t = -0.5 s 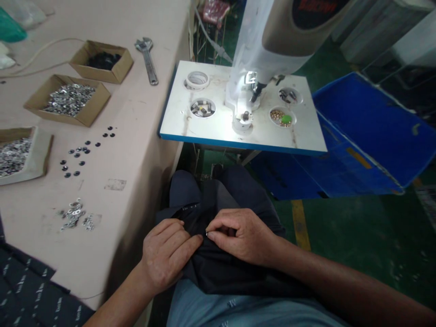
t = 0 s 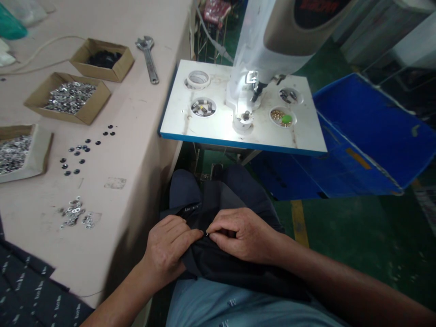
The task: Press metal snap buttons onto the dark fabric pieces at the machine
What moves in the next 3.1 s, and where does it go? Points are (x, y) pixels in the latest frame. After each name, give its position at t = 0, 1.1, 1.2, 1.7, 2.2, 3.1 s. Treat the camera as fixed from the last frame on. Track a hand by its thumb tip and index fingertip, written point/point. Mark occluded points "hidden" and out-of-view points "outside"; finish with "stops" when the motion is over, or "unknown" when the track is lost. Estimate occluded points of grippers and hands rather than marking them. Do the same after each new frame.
dark printed fabric piece: (218, 257) (199, 246) (201, 244) (202, 239) (201, 240) (192, 234)
left hand: (196, 241)/(203, 235) (197, 239)/(200, 240) (198, 239)/(199, 242) (200, 238)/(189, 242) (198, 241)/(185, 242) (191, 233)/(190, 229)
right hand: (214, 235)/(205, 239) (207, 245)/(207, 237) (207, 242)/(209, 237) (207, 232)/(208, 235) (207, 231)/(209, 232) (191, 211)/(197, 213)

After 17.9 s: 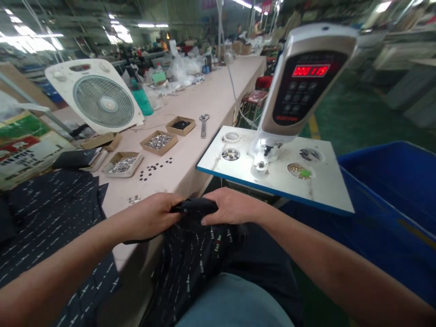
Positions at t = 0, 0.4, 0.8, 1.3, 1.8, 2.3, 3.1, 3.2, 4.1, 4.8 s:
dark printed fabric piece: (194, 254) (223, 219) (226, 218) (219, 216) (224, 215) (219, 228) (203, 228) (201, 227) (201, 234) (199, 228)
small metal snap button: hidden hidden hidden hidden hidden hidden hidden hidden (141, 200) (145, 178)
left hand: (180, 213)/(180, 219) (205, 180)/(209, 185) (217, 183)/(216, 186) (209, 179)/(209, 179) (208, 180)/(207, 167) (217, 204)/(216, 205) (200, 215)/(203, 211) (198, 214)/(202, 211) (197, 232)/(205, 228) (199, 233)/(208, 222)
right hand: (204, 220)/(203, 214) (221, 190)/(222, 189) (230, 204)/(227, 196) (231, 209)/(221, 199) (232, 194)/(228, 192) (227, 206)/(221, 195) (203, 204)/(200, 199) (201, 204)/(199, 199) (143, 200)/(141, 202) (146, 178)/(146, 179)

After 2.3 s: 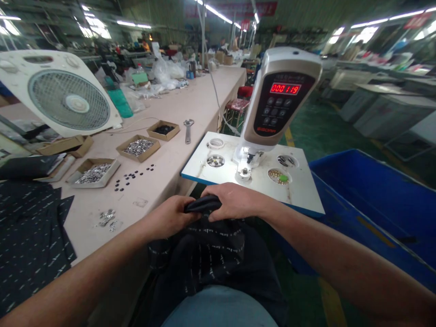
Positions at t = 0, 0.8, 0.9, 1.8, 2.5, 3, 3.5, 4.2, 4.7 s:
dark printed fabric piece: (203, 243) (191, 247) (189, 246) (191, 249) (189, 242) (189, 244) (190, 244) (190, 246) (201, 256)
small metal snap button: hidden hidden hidden (115, 214) (121, 188) (121, 187) (117, 186) (118, 187) (177, 215)
left hand: (201, 216)/(201, 216) (183, 228)/(186, 224) (181, 228)/(185, 223) (180, 246)/(189, 240) (182, 247)/(192, 234) (183, 248)/(188, 241) (183, 249)/(187, 243) (182, 249)/(184, 246) (179, 249)/(182, 246)
right hand: (212, 217)/(205, 205) (186, 216)/(184, 210) (184, 216)/(182, 210) (117, 214)/(115, 216) (121, 187)/(122, 188) (122, 187)/(124, 188) (119, 185)/(120, 187) (119, 185)/(120, 187) (179, 218)/(179, 211)

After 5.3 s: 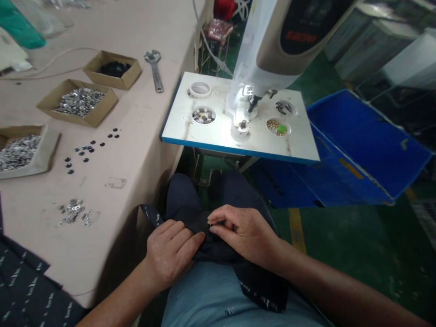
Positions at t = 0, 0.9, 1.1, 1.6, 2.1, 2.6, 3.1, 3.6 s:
dark printed fabric piece: (218, 250) (214, 251) (213, 250) (213, 250) (216, 254) (222, 255) (210, 236) (198, 218)
left hand: (198, 246)/(204, 238) (195, 242)/(201, 236) (194, 239)/(202, 234) (193, 240)/(198, 237) (199, 239)/(198, 241) (198, 240)/(190, 241) (199, 229)/(194, 232) (193, 232)/(193, 225)
right hand: (213, 229)/(208, 224) (210, 231)/(198, 229) (213, 230)/(200, 228) (209, 246)/(195, 225) (208, 233)/(192, 222) (206, 228)/(187, 214) (200, 221)/(191, 211) (187, 209)/(191, 206)

